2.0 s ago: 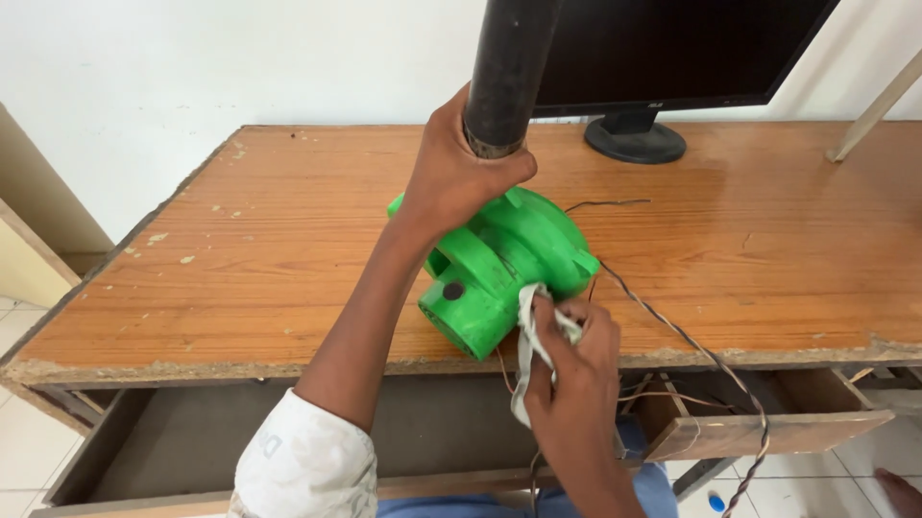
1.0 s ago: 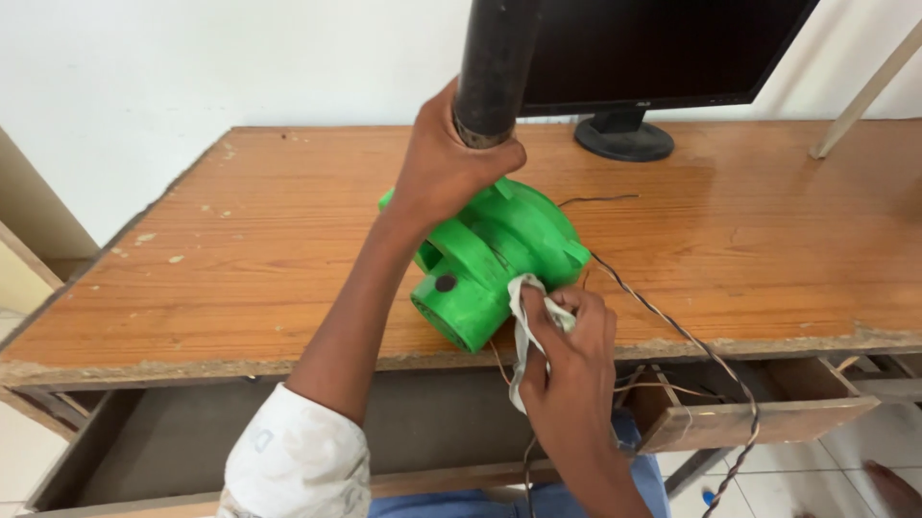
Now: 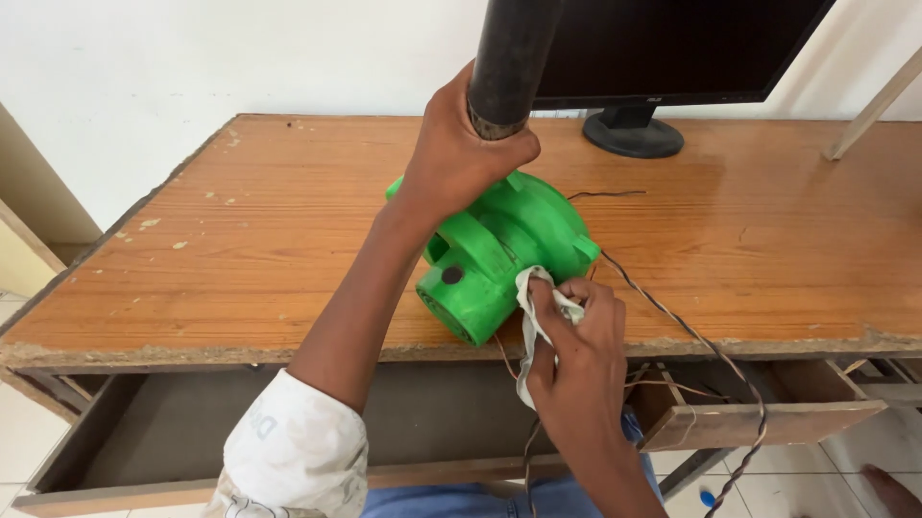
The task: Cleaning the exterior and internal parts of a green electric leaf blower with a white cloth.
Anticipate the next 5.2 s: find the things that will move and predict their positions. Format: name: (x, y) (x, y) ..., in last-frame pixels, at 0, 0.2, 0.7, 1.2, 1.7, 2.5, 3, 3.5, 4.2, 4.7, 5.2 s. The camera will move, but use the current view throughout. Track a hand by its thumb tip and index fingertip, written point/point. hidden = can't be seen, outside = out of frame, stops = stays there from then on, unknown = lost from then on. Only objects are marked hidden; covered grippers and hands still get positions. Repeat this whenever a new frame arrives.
white cloth: (534, 322) (531, 334) (537, 322) (532, 324) (527, 332) (532, 328) (516, 346) (523, 337) (504, 361) (518, 341) (504, 367)
right hand: (553, 347)/(533, 285) (550, 361)/(528, 303) (555, 348)/(530, 288) (555, 348)/(530, 293) (547, 361)/(525, 300) (547, 350)/(529, 289) (532, 367)/(506, 311) (539, 366)/(518, 295) (512, 390)/(496, 326) (536, 365)/(522, 293) (518, 396)/(496, 329)

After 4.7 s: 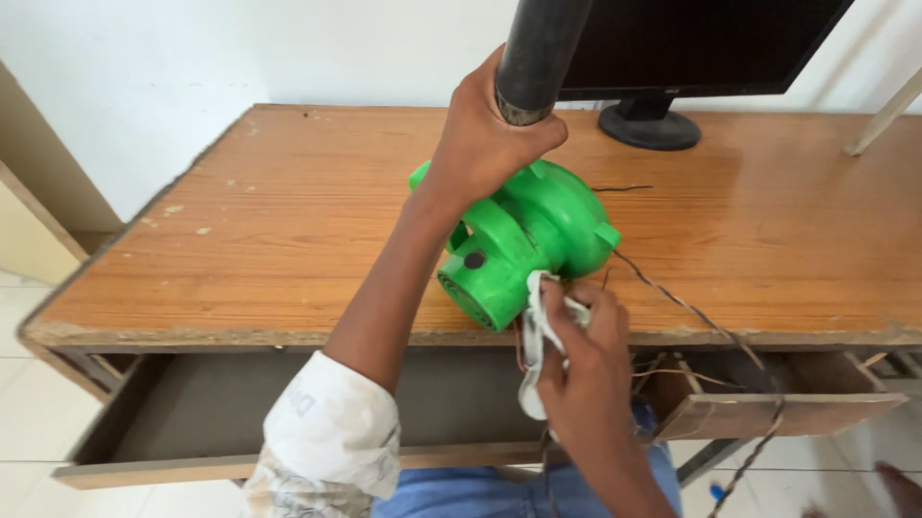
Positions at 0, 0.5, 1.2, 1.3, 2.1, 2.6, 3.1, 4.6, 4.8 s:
white cloth: (540, 329) (527, 354) (537, 345) (546, 328) (528, 357) (542, 336) (540, 334) (538, 320) (531, 338)
right hand: (558, 353)/(546, 281) (539, 384)/(519, 316) (554, 367)/(536, 304) (564, 346)/(546, 281) (544, 376)/(516, 317) (552, 349)/(535, 292) (558, 348)/(539, 288) (554, 342)/(535, 274) (556, 373)/(525, 304)

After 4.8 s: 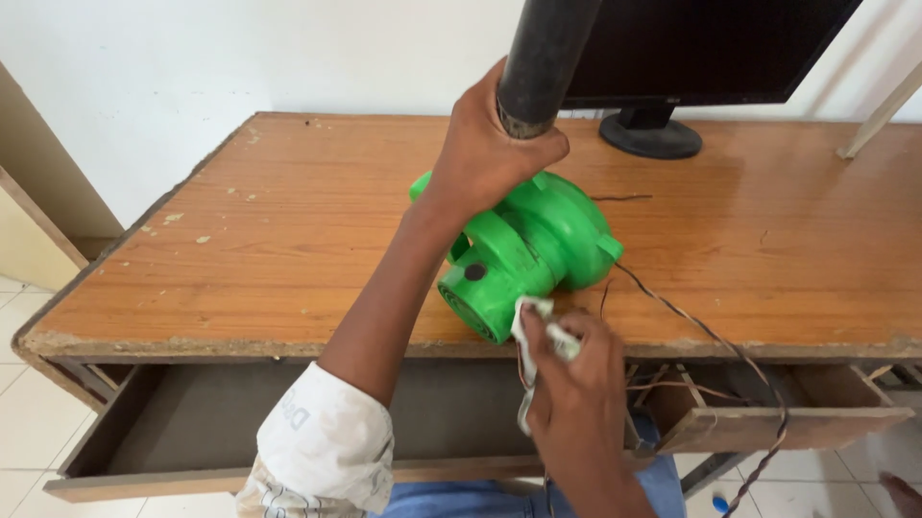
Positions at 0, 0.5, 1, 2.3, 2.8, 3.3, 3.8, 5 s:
white cloth: (532, 348) (545, 327) (528, 356) (557, 334) (534, 354) (530, 358) (542, 344) (542, 328)
left hand: (560, 137)/(548, 93) (562, 140)/(549, 98) (561, 140)/(548, 102) (561, 140)/(547, 105) (559, 139)/(543, 103) (561, 140)/(545, 107) (565, 146)/(550, 106) (559, 140)/(543, 110)
right hand: (557, 383)/(526, 314) (559, 348)/(545, 279) (544, 372)/(516, 320) (585, 343)/(559, 278) (551, 377)/(514, 326) (552, 372)/(514, 319) (566, 359)/(537, 298) (550, 334)/(550, 265)

